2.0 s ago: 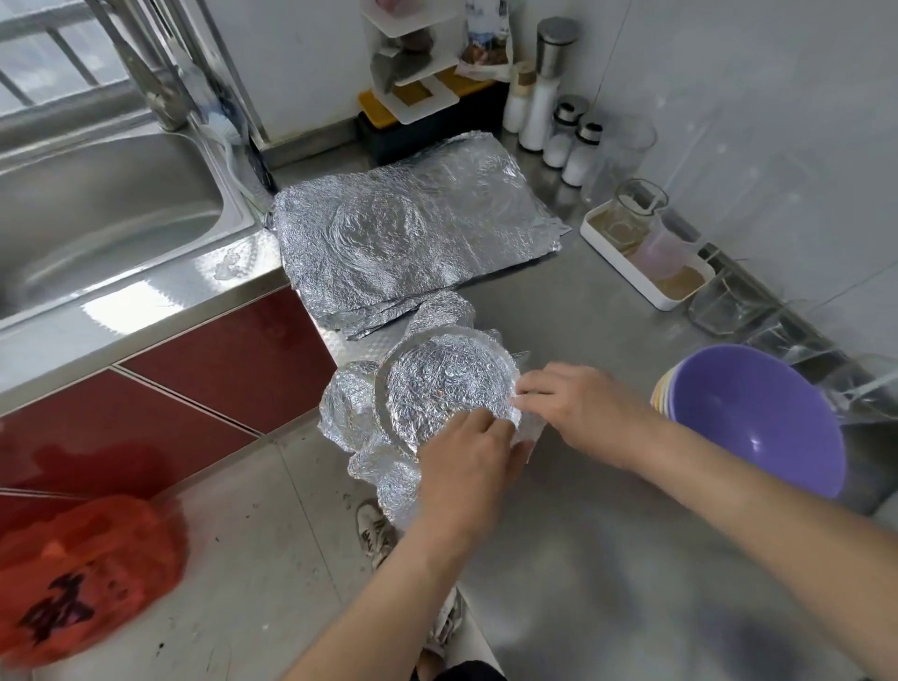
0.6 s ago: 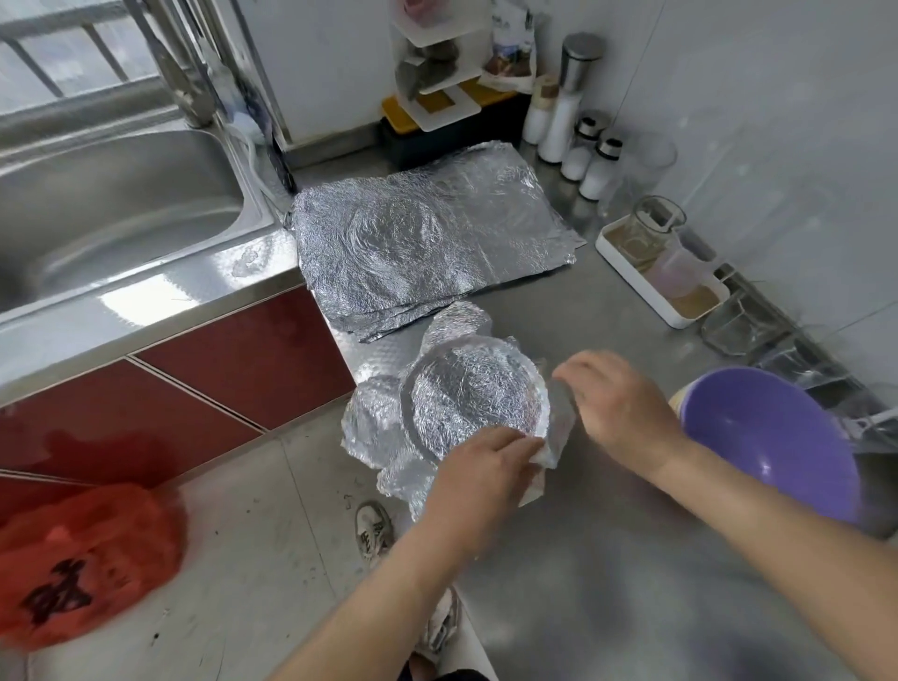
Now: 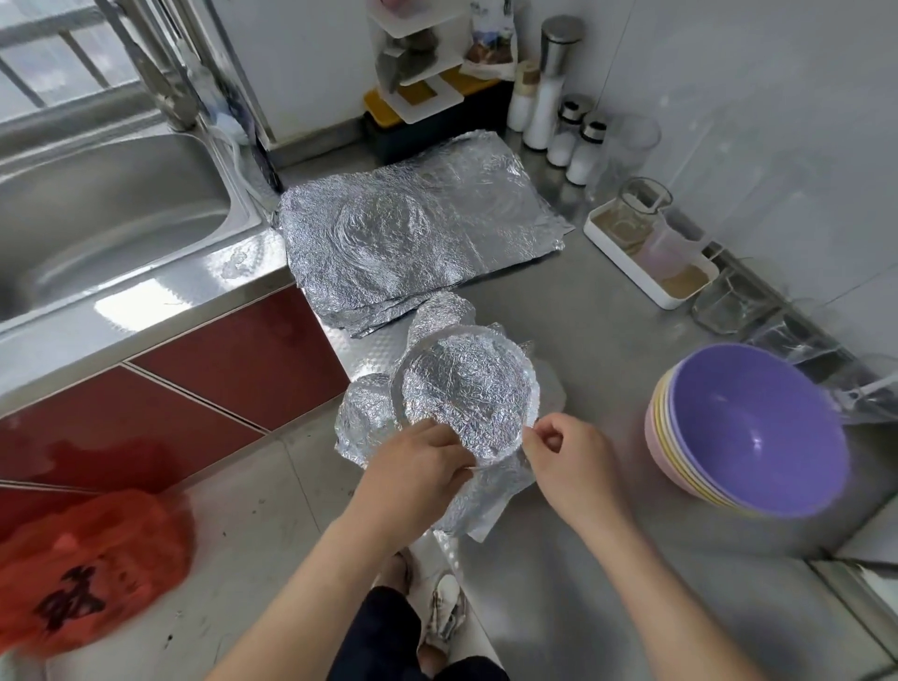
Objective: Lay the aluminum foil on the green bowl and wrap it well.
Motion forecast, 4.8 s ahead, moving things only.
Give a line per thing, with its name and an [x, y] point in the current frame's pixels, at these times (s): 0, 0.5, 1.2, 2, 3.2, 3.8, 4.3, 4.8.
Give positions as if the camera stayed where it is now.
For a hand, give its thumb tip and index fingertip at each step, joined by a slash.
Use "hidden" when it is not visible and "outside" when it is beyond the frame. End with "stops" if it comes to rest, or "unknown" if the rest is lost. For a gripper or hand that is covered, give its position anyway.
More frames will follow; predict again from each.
left hand: [471, 478]/[470, 471] [531, 438]/[523, 413] [521, 430]/[520, 425] [483, 412]/[459, 378] [486, 408]/[470, 376] [525, 447]/[527, 412] [514, 439]/[521, 386] [440, 375]/[407, 331]
right hand: [525, 425]/[533, 449] [553, 391]/[536, 367] [547, 398]/[540, 417] [546, 374]/[539, 394] [543, 371]/[537, 346] [531, 427]/[507, 410] [522, 415]/[497, 403] [531, 401]/[516, 411]

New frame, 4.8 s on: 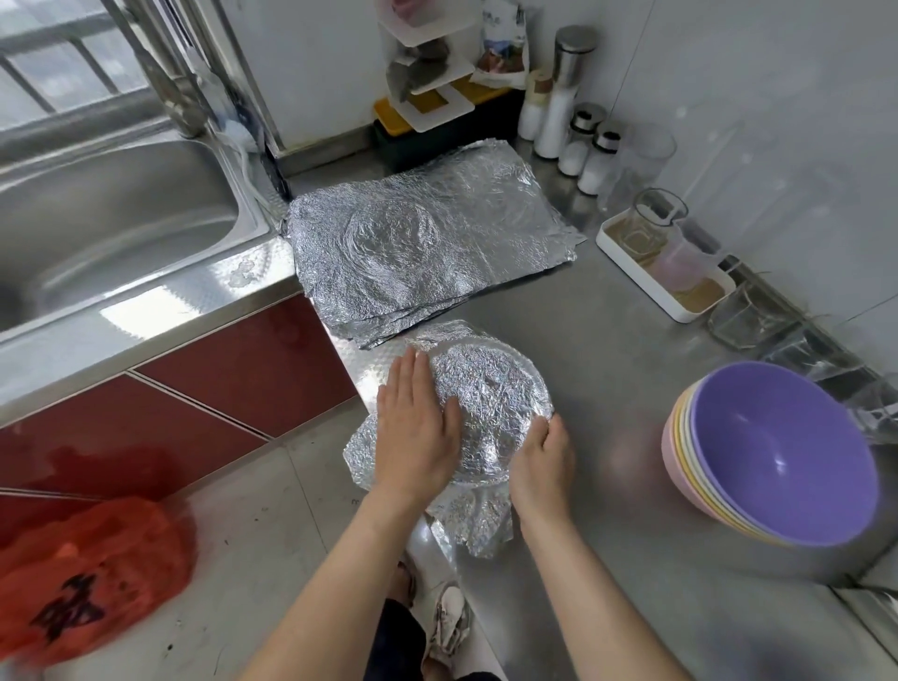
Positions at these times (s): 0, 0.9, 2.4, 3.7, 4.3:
left hand: [451, 391]/[418, 346] [454, 397]/[431, 361] [433, 345]/[439, 357] [526, 454]/[519, 419] [528, 448]/[526, 411]
right hand: [544, 418]/[528, 428] [536, 369]/[531, 393] [516, 364]/[507, 358] [528, 454]/[505, 423] [525, 424]/[521, 415]

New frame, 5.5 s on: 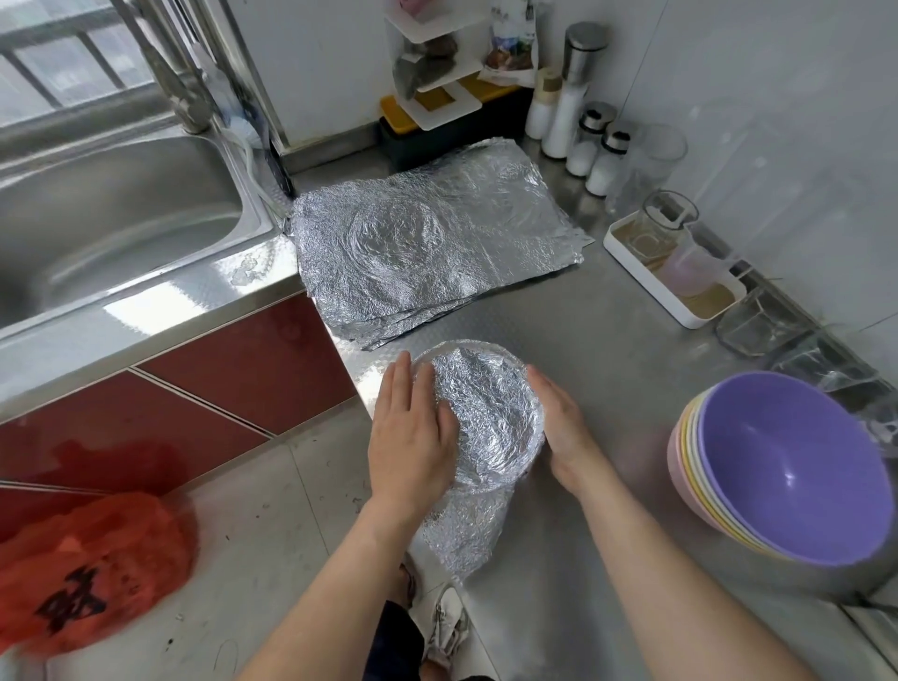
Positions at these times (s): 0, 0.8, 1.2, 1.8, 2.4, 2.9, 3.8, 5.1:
foil-covered bowl: [470, 414] [474, 417] [477, 428] [482, 447] [483, 451] [472, 450] [465, 451] [460, 455]
left hand: [440, 399]/[426, 366] [445, 399]/[429, 370] [429, 421]/[416, 390] [437, 393]/[430, 362] [423, 389]/[433, 402] [408, 397]/[418, 398] [504, 355]/[476, 382] [448, 374]/[446, 360]
right hand: [515, 365]/[511, 364] [543, 370]/[520, 384] [536, 384]/[532, 406] [542, 409]/[547, 386] [549, 415]/[536, 407] [534, 393]/[512, 403] [529, 403]/[512, 404] [506, 399]/[497, 392]

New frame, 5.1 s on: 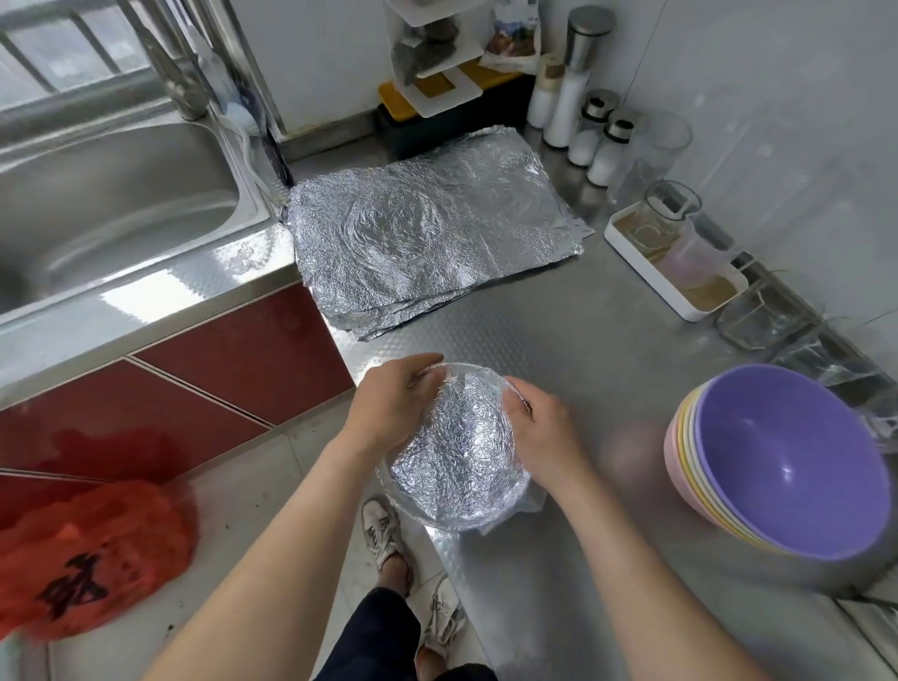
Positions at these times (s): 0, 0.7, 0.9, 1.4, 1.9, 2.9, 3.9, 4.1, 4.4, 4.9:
foil-covered bowl: [456, 447] [462, 442] [465, 436] [469, 430] [468, 415] [476, 416] [479, 428] [476, 430] [419, 373] [360, 247]
left hand: [444, 365]/[442, 351] [414, 372]/[422, 371] [410, 371]/[417, 370] [405, 374]/[415, 370] [390, 389]/[407, 391] [405, 372]/[417, 374] [394, 393]/[416, 388] [396, 403]/[410, 406] [317, 360]/[356, 370] [257, 239]/[302, 246]
right hand: [502, 391]/[494, 383] [522, 387]/[501, 383] [529, 395]/[516, 382] [535, 391]/[522, 384] [552, 383]/[536, 373] [545, 391]/[539, 376] [548, 381]/[533, 392] [539, 407]/[510, 418] [487, 345]/[458, 354] [388, 211]/[395, 237]

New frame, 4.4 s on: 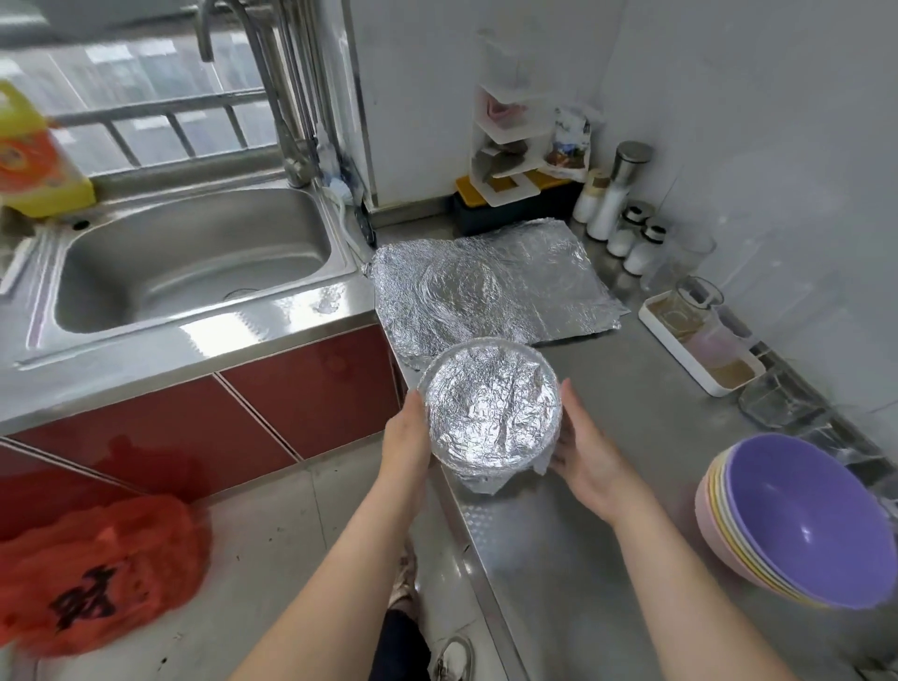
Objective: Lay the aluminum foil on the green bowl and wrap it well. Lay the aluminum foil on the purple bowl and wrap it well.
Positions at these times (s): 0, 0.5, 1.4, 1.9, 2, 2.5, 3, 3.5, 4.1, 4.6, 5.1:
foil-covered bowl: [490, 407] [449, 301] [451, 231] [427, 208] [427, 210] stops
left hand: [416, 385]/[435, 400] [372, 287]/[403, 296] [387, 260]/[395, 249] [370, 246]/[369, 243] [366, 219]/[361, 222] [388, 217]/[383, 216] [392, 207]/[396, 210] [414, 283]/[398, 274] [408, 286]/[389, 279] [471, 377]/[481, 343] [546, 392]/[551, 386]
right hand: [559, 386]/[524, 395] [489, 277]/[476, 296] [481, 207]/[470, 232] [439, 203]/[434, 217] [434, 208]/[434, 224] [439, 225]/[432, 239] [440, 225]/[433, 232] [474, 274]/[491, 261] [469, 328]/[495, 286] [532, 345]/[558, 319] [598, 377]/[602, 354]

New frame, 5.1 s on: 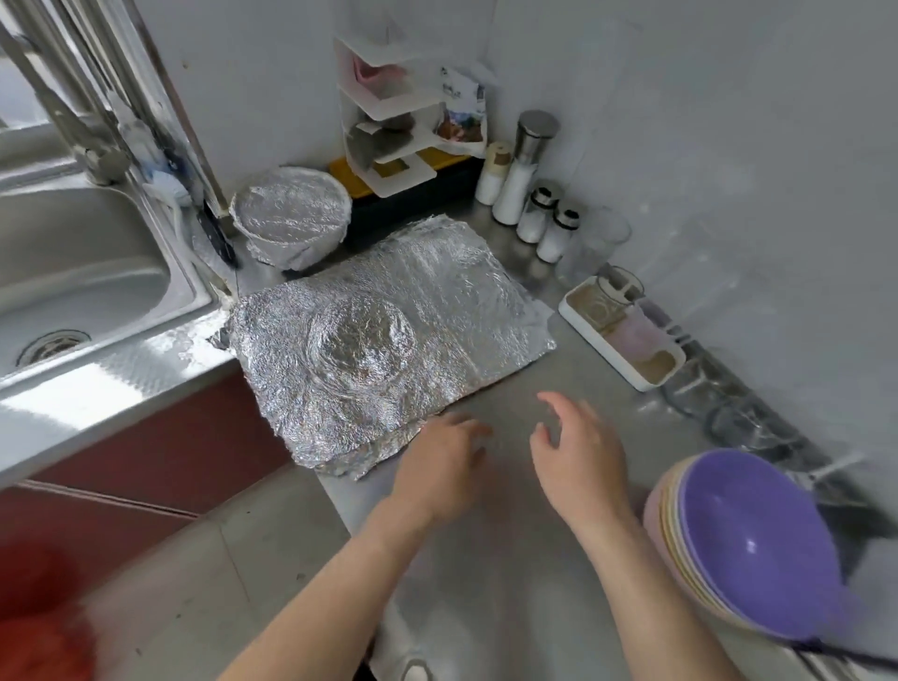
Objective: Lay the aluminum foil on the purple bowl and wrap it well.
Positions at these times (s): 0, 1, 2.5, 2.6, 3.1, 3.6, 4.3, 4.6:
flat aluminum foil sheet: [390, 336] [390, 336] [390, 336] [390, 336] [392, 337] [380, 319] [335, 155] [313, 222]
purple bowl: [761, 542] [759, 502] [587, 464] [602, 455] [628, 462] stops
left hand: [486, 452]/[490, 435] [723, 498]/[701, 541] [516, 465]/[523, 469] [510, 449]/[520, 454] [481, 388]/[488, 352] [450, 346]/[475, 326] [124, 223]/[129, 161] [100, 261]/[99, 232]
right hand: [544, 425]/[543, 392] [762, 493]/[744, 461] [654, 482]/[660, 434] [657, 466]/[670, 415] [548, 458]/[545, 448] [541, 385]/[548, 338] [534, 179]/[537, 134] [507, 178]/[502, 181]

